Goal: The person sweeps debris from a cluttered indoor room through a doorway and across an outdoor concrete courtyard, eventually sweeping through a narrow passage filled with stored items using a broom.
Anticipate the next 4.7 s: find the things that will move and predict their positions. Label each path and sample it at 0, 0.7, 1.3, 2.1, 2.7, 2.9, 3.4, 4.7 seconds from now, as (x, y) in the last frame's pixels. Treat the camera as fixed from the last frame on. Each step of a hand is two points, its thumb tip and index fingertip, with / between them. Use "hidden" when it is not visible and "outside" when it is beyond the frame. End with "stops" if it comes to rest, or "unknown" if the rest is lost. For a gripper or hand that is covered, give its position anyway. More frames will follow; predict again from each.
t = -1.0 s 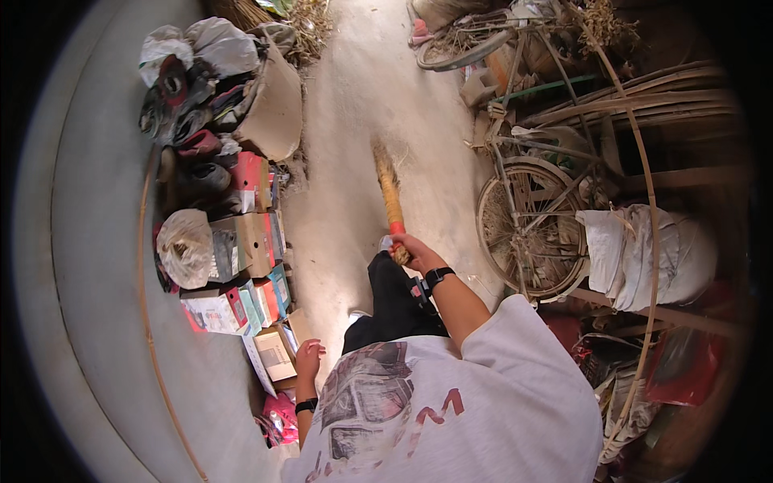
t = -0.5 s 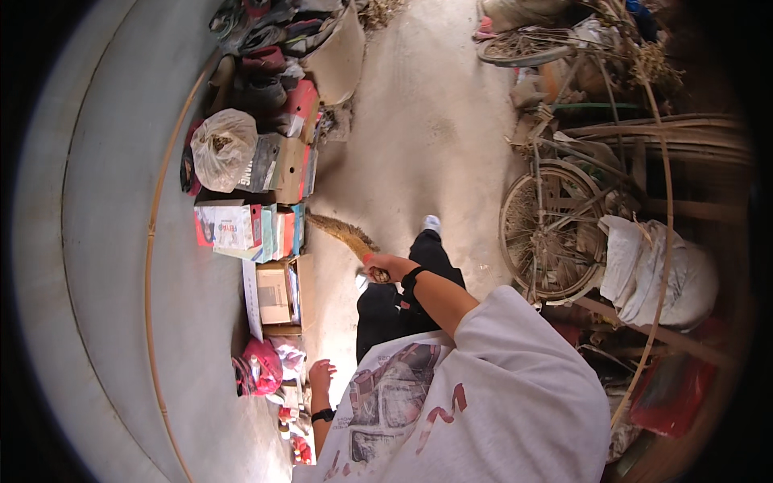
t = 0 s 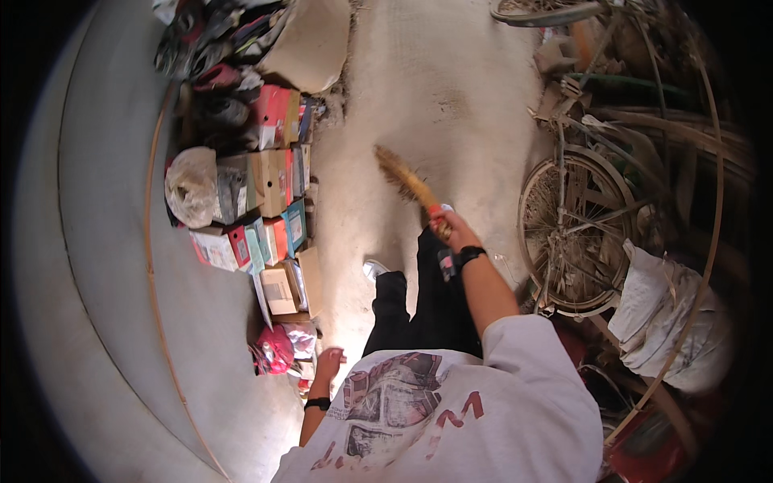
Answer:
straw hand broom with red band: (415, 190) (465, 162) (344, 210) (398, 147) (506, 140) (495, 211) (442, 323) (515, 170)
left hand: (338, 351)/(342, 351) (319, 277)/(324, 275) (289, 320)/(293, 319) (314, 314)/(318, 313) (310, 157)/(314, 154) (312, 133)/(318, 131) (294, 134)/(299, 135) (319, 138)/(331, 137)
right hand: (434, 215)/(435, 213) (472, 236)/(476, 233) (380, 253)/(388, 249) (423, 166)/(423, 166) (507, 205)/(498, 212) (480, 257)/(473, 265) (438, 337)/(432, 333) (517, 219)/(505, 227)

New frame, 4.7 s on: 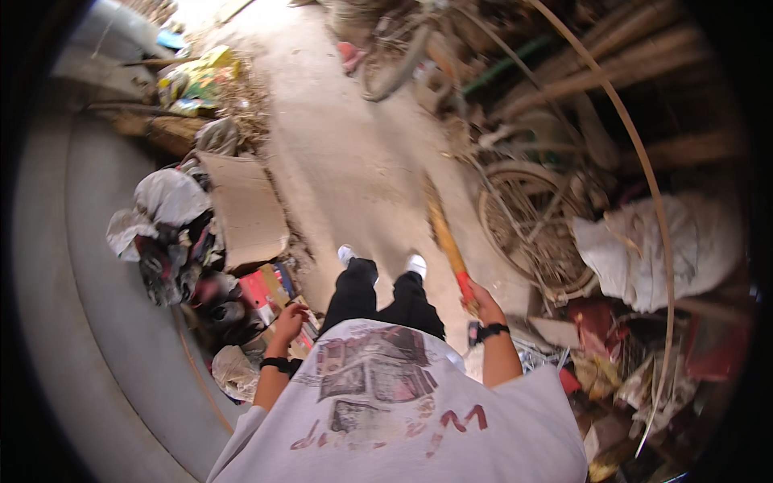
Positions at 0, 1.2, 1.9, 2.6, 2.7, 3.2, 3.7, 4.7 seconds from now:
straw hand broom with red band: (447, 242) (332, 143) (280, 138) (346, 265) (348, 264) (283, 143) (247, 56) (287, 29)
left hand: (299, 317)/(306, 311) (249, 266)/(253, 267) (344, 318)/(347, 316) (430, 332)/(429, 330) (429, 332)/(432, 330) (356, 262)/(363, 263) (261, 178)/(266, 177) (217, 179)/(221, 182)
right hand: (470, 278)/(465, 289) (349, 159)/(340, 169) (301, 147)/(302, 157) (373, 246)/(363, 248) (369, 250)/(370, 243) (300, 141)/(302, 140) (272, 64)/(275, 64) (286, 41)/(285, 45)

